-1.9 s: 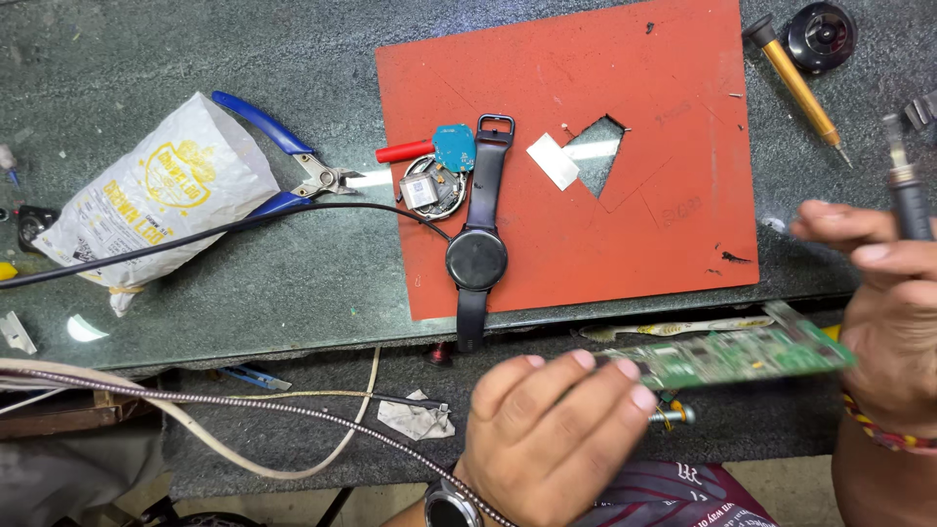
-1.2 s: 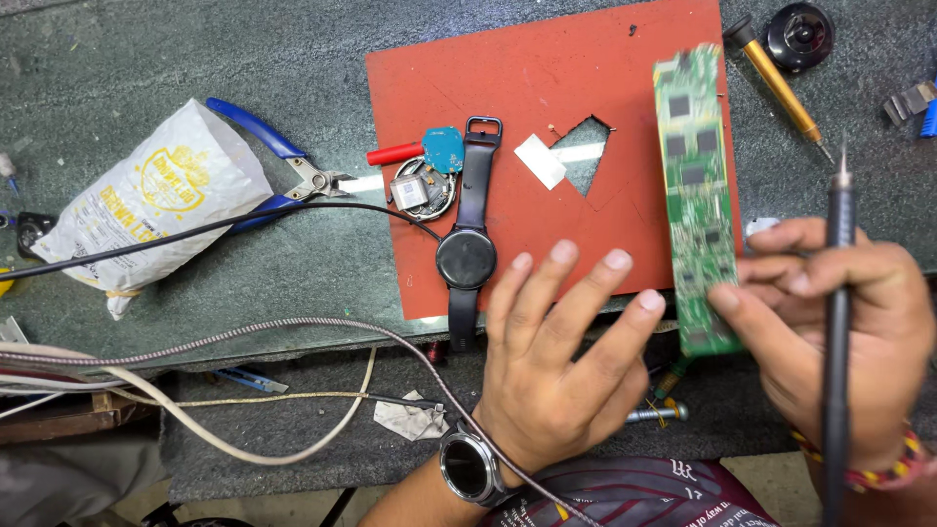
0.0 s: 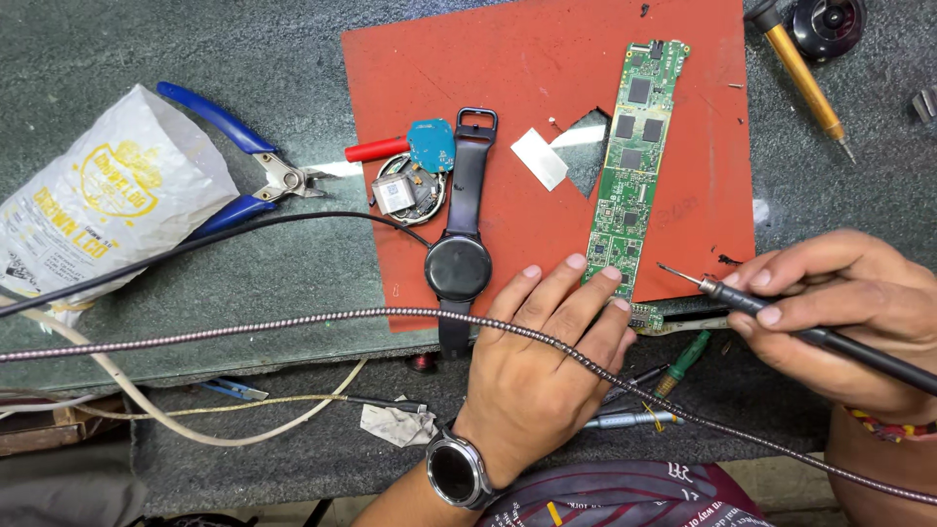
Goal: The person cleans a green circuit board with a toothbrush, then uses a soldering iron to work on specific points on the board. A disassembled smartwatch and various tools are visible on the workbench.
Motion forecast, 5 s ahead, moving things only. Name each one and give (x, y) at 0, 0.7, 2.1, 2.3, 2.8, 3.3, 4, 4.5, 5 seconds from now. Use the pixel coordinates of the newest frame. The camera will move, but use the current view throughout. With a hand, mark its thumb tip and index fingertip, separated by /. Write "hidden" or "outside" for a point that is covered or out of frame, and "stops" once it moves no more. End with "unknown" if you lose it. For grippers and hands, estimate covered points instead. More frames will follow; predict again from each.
black corded soldering iron: (817, 335) (796, 328) (794, 329) (794, 329) (799, 337) (799, 340) (797, 348) stops
right hand: (741, 320)/(771, 310) (724, 312)/(751, 302) (724, 315)/(745, 303) (725, 314)/(746, 302) (733, 323)/(749, 309) (733, 326)/(751, 313) (734, 345)/(750, 328) stops

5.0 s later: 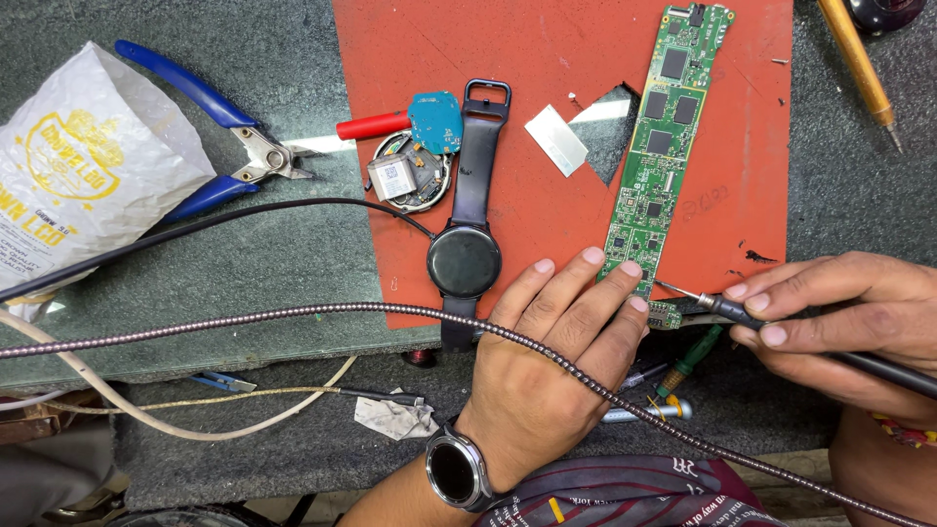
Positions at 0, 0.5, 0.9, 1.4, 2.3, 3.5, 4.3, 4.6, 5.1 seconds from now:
black corded soldering iron: (821, 347) (821, 345) (823, 342) (825, 338) (828, 330) (837, 320) (830, 343) stops
right hand: (752, 341)/(772, 326) (754, 341)/(772, 326) (757, 332)/(775, 320) (760, 327)/(778, 316) (760, 317)/(775, 308) (765, 307)/(795, 298) (764, 338)/(785, 331) (764, 339)/(782, 332) (763, 338)/(776, 329)

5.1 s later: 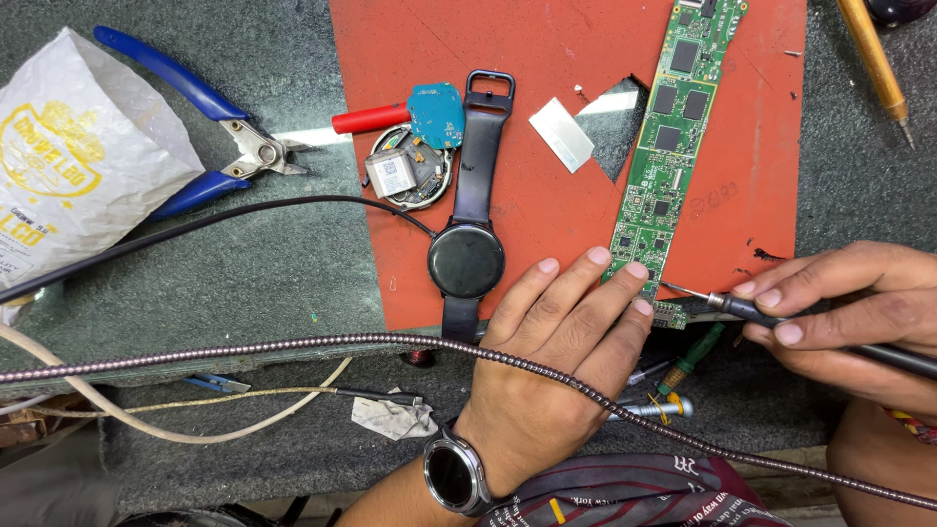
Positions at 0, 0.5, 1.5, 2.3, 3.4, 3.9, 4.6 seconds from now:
long green circuit board: (668, 154) (666, 156) (660, 168) (665, 177) (703, 251) (682, 260) (637, 224)
black corded soldering iron: (834, 340) (834, 339) (879, 302) (846, 343) (922, 181) (918, 255) (819, 340)
left hand: (628, 333)/(643, 306) (627, 332)/(642, 306) (636, 351)/(654, 325) (644, 371)/(663, 345) (683, 402)/(701, 361) (637, 357)/(655, 301) (617, 335)/(620, 284)
right hand: (766, 336)/(781, 327) (767, 336)/(782, 327) (832, 310)/(879, 300) (748, 370)/(784, 322) (811, 146)/(841, 126) outside/(880, 276) (748, 322)/(778, 311)

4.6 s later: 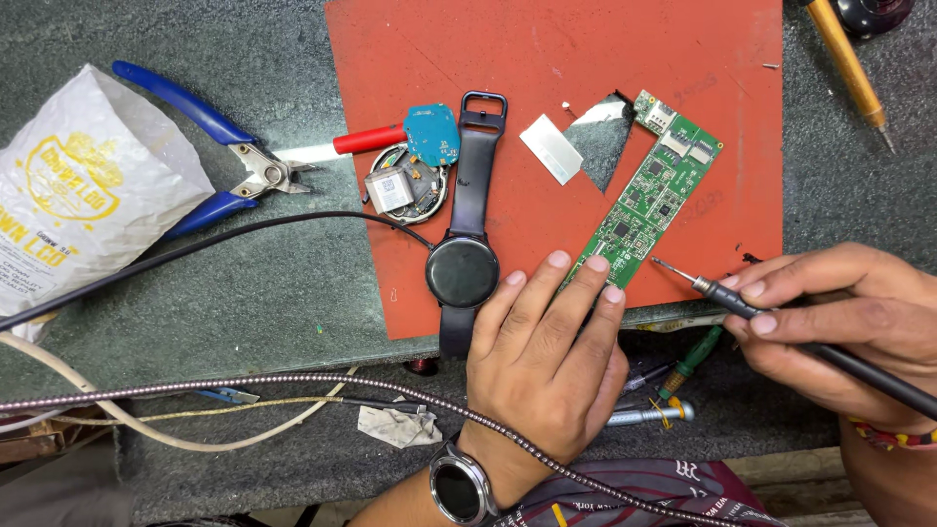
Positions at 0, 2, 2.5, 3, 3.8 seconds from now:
black corded soldering iron: (808, 344) (806, 335) (808, 332) (812, 331) (817, 326)
right hand: (740, 328)/(767, 316) (737, 329)/(757, 317) (737, 322)/(760, 313) (744, 316)/(768, 310) (743, 306)/(776, 303)

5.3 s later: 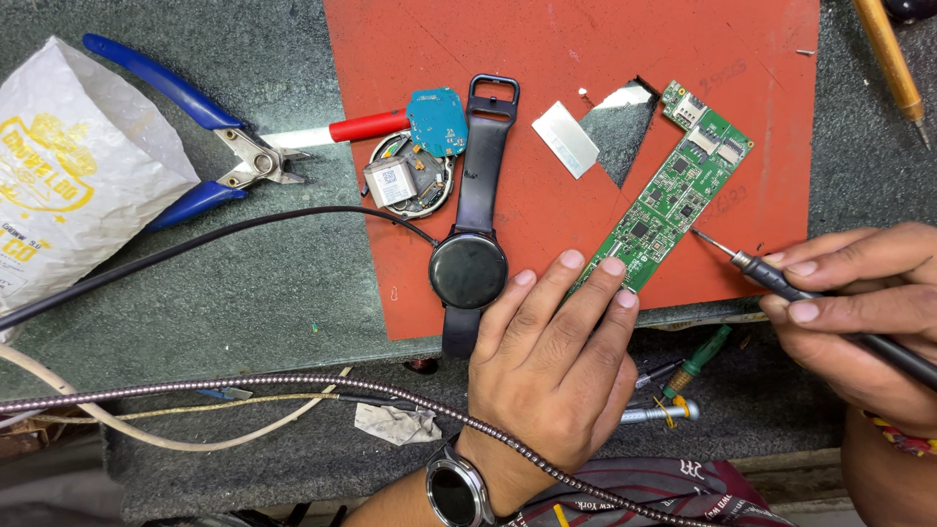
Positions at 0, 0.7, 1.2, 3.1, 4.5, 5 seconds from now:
black corded soldering iron: (846, 325) (851, 320) (855, 317) (837, 353) (841, 348) (843, 343)
right hand: (768, 304)/(802, 302) (771, 296)/(801, 302) (779, 290)/(801, 300) (763, 343)/(787, 337) (764, 329)/(784, 330) (766, 328)/(794, 325)

